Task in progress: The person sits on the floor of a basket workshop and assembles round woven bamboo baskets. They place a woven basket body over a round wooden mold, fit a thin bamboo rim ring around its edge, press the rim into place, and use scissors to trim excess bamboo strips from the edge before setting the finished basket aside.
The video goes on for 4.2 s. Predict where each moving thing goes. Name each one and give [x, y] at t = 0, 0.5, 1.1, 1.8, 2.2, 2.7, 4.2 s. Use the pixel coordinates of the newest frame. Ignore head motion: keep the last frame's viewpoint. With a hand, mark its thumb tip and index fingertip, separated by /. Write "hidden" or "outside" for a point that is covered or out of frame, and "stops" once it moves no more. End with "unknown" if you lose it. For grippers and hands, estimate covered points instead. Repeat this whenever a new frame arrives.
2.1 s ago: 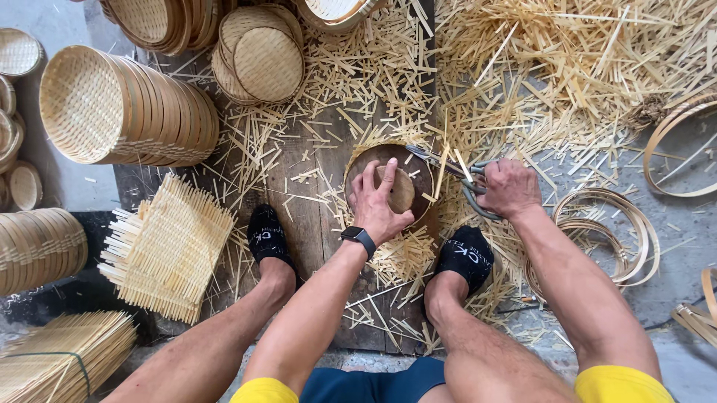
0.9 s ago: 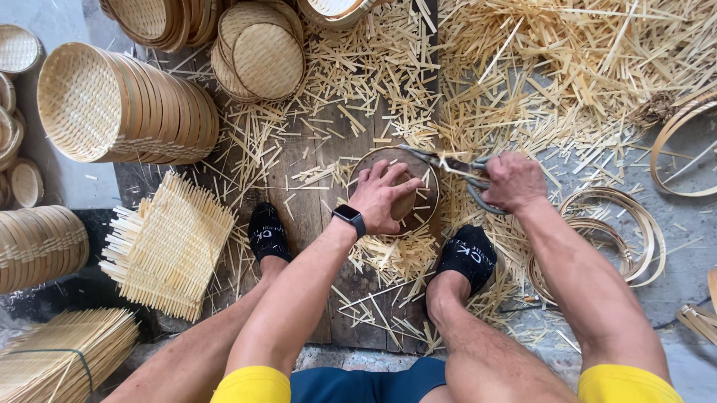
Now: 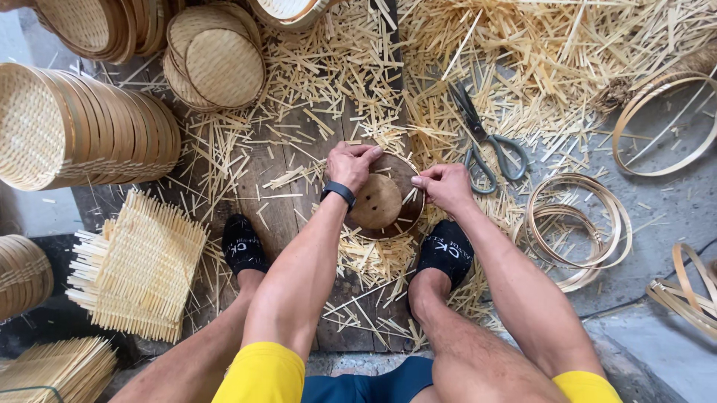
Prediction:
round wooden mold: [383, 197] [378, 194] [375, 190] [390, 195] [426, 201] [433, 196] [393, 174]
round woven bamboo basket: [383, 195] [379, 193] [375, 191] [384, 179] [344, 177] [337, 149] [2, 93]
left hand: [382, 149]/[373, 146] [342, 187]/[338, 184] [358, 218]/[362, 214] [361, 187]/[358, 167] [303, 141]/[314, 168] [351, 194]/[362, 176] [77, 141]/[70, 111]
right hand: [415, 179]/[419, 179] [417, 205]/[418, 207] [411, 211]/[416, 211] [390, 199]/[398, 180] [467, 208]/[432, 185] [471, 214]/[444, 185] [420, 180]/[417, 182]

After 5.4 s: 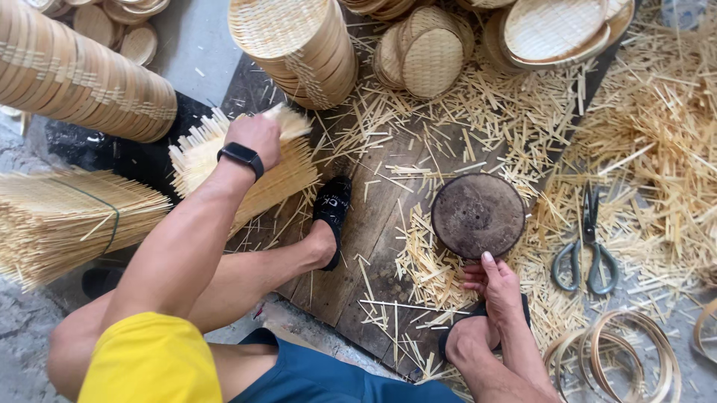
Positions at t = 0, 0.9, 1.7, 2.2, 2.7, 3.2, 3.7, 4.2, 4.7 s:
square woven bamboo mat: [263, 140] [397, 151] [295, 206] stops
square woven bamboo mat: [267, 170] [429, 192] [481, 223] [476, 226] [475, 228] [471, 232] [471, 233] [487, 237] [487, 237]
thin bamboo rim ring: [633, 358] [633, 358] [633, 358] [633, 358] [633, 358] [633, 358] [633, 358] [705, 384] [575, 286]
thin bamboo rim ring: hidden hidden hidden hidden hidden hidden hidden [674, 359] [698, 303]
left hand: [271, 142]/[267, 143] [363, 157]/[359, 157] [439, 206]/[417, 181] [429, 217]/[424, 205] [436, 246]/[482, 233] [439, 270]/[473, 241] [432, 276]/[470, 243] [563, 283]/[544, 261] [563, 223]/[563, 242]
right hand: [488, 255]/[477, 262] [475, 220]/[470, 223] [519, 268]/[527, 261] [506, 252]/[513, 246] [503, 252]/[512, 247] [508, 261]/[518, 258] outside outside outside

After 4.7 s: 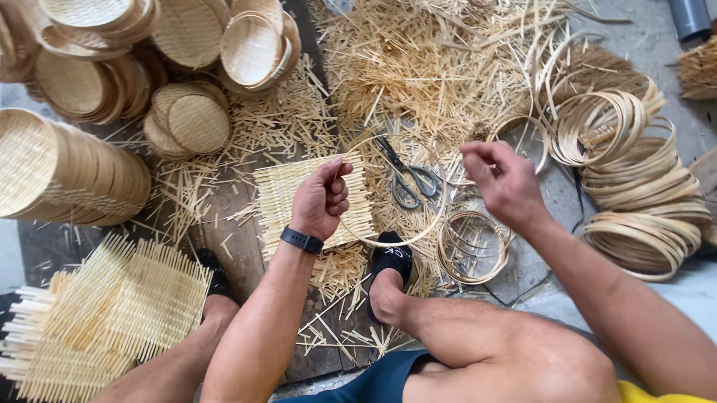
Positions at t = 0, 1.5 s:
thin bamboo rim ring: [391, 193] [325, 206]
thin bamboo rim ring: [454, 151] [468, 214]
left hand: [335, 159]/[346, 171] [281, 209]/[277, 205]
right hand: [466, 164]/[457, 164] [355, 191]/[357, 185]

